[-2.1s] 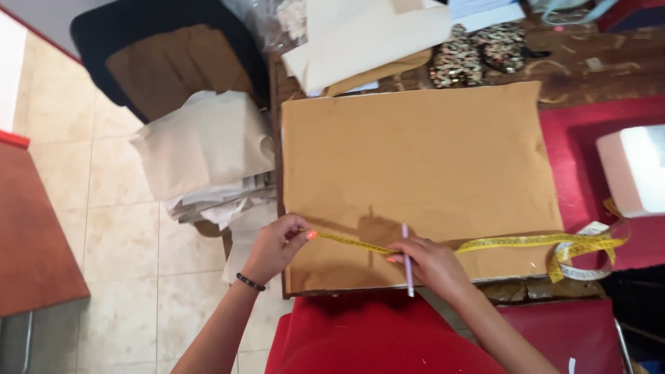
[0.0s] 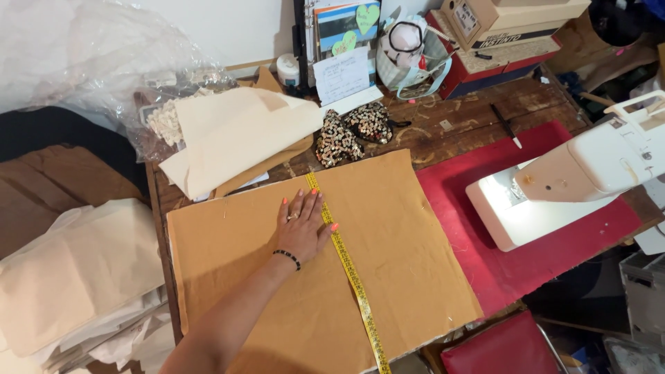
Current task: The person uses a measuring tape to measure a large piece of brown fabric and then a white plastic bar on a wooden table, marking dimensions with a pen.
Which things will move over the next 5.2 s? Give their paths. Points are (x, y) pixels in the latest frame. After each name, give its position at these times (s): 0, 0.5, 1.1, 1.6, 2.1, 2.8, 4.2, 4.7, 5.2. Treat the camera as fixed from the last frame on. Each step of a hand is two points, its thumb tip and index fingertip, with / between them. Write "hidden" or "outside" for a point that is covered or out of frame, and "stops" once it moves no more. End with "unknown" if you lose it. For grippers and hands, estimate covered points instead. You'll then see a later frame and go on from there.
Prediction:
yellow measuring tape: (355, 283) (350, 287) (350, 293) (352, 292) (352, 290) (354, 300) (351, 287) (346, 275) (347, 274)
lilac pen: hidden hidden outside outside outside outside outside outside (390, 372)
left hand: (336, 223)/(320, 195) (335, 225)/(321, 196) (341, 240)/(320, 198) (344, 250)/(322, 195) (344, 248)/(322, 194) (347, 252)/(326, 201) stops

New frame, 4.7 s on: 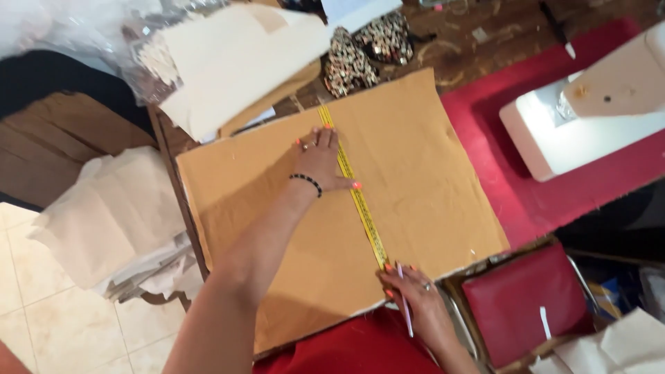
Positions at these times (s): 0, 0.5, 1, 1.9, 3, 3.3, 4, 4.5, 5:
lilac pen: (405, 301) (407, 297) (362, 101) (349, 110) (338, 96) (357, 55) (355, 98) (350, 103) (347, 104)
black and gold sequined bra: (367, 54) (367, 54) (367, 54) (367, 54) (367, 54) (367, 19) (363, 35) stops
metal scissors: hidden hidden hidden hidden (312, 116) (333, 65) (309, 77) stops
left hand: (358, 188)/(334, 131) (360, 190)/(335, 133) (348, 159)/(331, 121) (349, 166)/(329, 124) (350, 161)/(330, 133) (350, 158)/(330, 128) (348, 162)/(328, 119) (347, 165)/(327, 127) (347, 162)/(328, 126)
right hand: (389, 291)/(381, 275) (391, 291)/(382, 275) (344, 99)/(339, 93) (332, 100)/(325, 92) (332, 112)/(330, 96) (342, 67)/(345, 58) (342, 93)/(332, 84) (333, 99)/(332, 104) (332, 99)/(329, 103)

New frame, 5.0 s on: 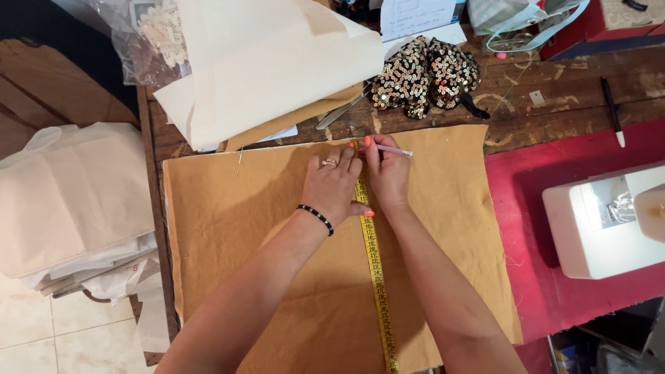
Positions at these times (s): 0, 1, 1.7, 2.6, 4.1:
lilac pen: (387, 149) (414, 373) outside outside outside
left hand: (369, 213)/(356, 166) (377, 211)/(348, 170) outside/(393, 359) (394, 373)/(391, 354) (390, 373)/(384, 364)
right hand: (371, 139)/(365, 141) (389, 368)/(398, 345) (410, 363)/(418, 342) outside/(409, 373) outside

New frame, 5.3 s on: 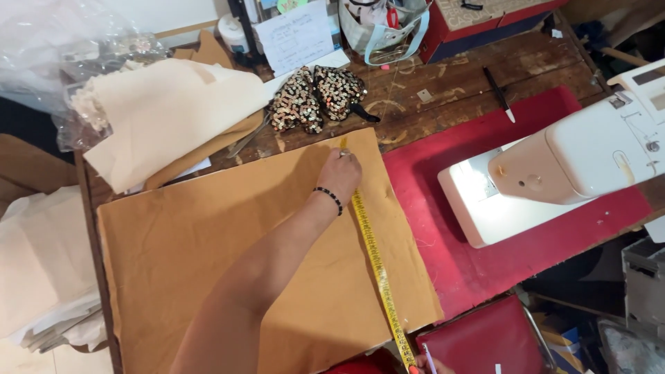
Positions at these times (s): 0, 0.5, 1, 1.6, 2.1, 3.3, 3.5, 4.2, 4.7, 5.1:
yellow measuring tape: (377, 265) (373, 272) (374, 255) (371, 248) (371, 250) (371, 255) (371, 253) (369, 253) (373, 270) (370, 258)
left hand: (343, 171)/(348, 173) (358, 192)/(351, 163) (353, 181)/(338, 153) (351, 181)/(335, 149) (349, 184)/(333, 150) (350, 191)/(332, 151) (350, 190)/(333, 152) (348, 189)/(331, 151) (351, 207)/(332, 159) (352, 201)/(330, 165)

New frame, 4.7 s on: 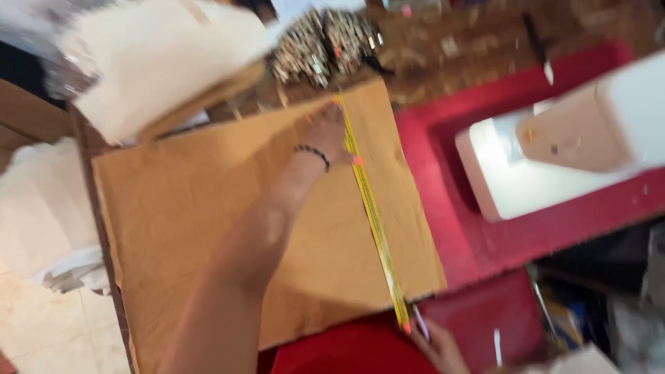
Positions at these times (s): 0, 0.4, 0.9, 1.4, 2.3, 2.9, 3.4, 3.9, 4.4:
yellow measuring tape: (376, 226) (373, 214) (374, 215) (373, 207) (375, 216) (375, 212) (373, 202) stops
lilac pen: (421, 322) (421, 312) (421, 313) (421, 316) (422, 313) (418, 316) (382, 99) (368, 85) (365, 87)
right hand: (408, 328)/(403, 327) (404, 316)/(406, 327) (404, 316)/(407, 326) (405, 320)/(410, 331) (409, 317)/(414, 326) (412, 324)/(409, 321) (363, 89)/(357, 79) (348, 79)/(346, 81) (345, 81)/(344, 82)

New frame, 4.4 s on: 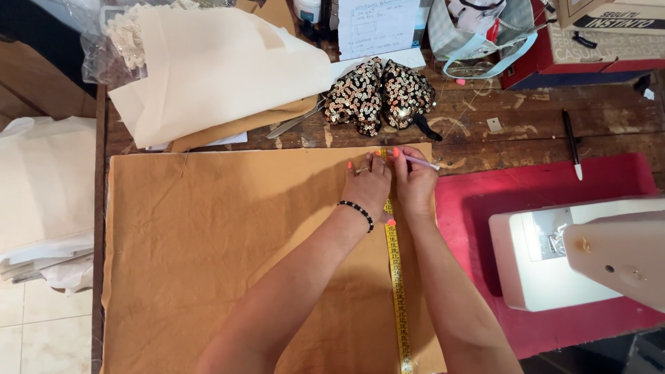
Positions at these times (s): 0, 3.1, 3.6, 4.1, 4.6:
yellow measuring tape: (396, 270) hidden hidden (389, 270) (392, 298)
lilac pen: (414, 159) outside outside outside outside
right hand: (396, 149)/(394, 148) (428, 372)/(425, 371) outside outside outside

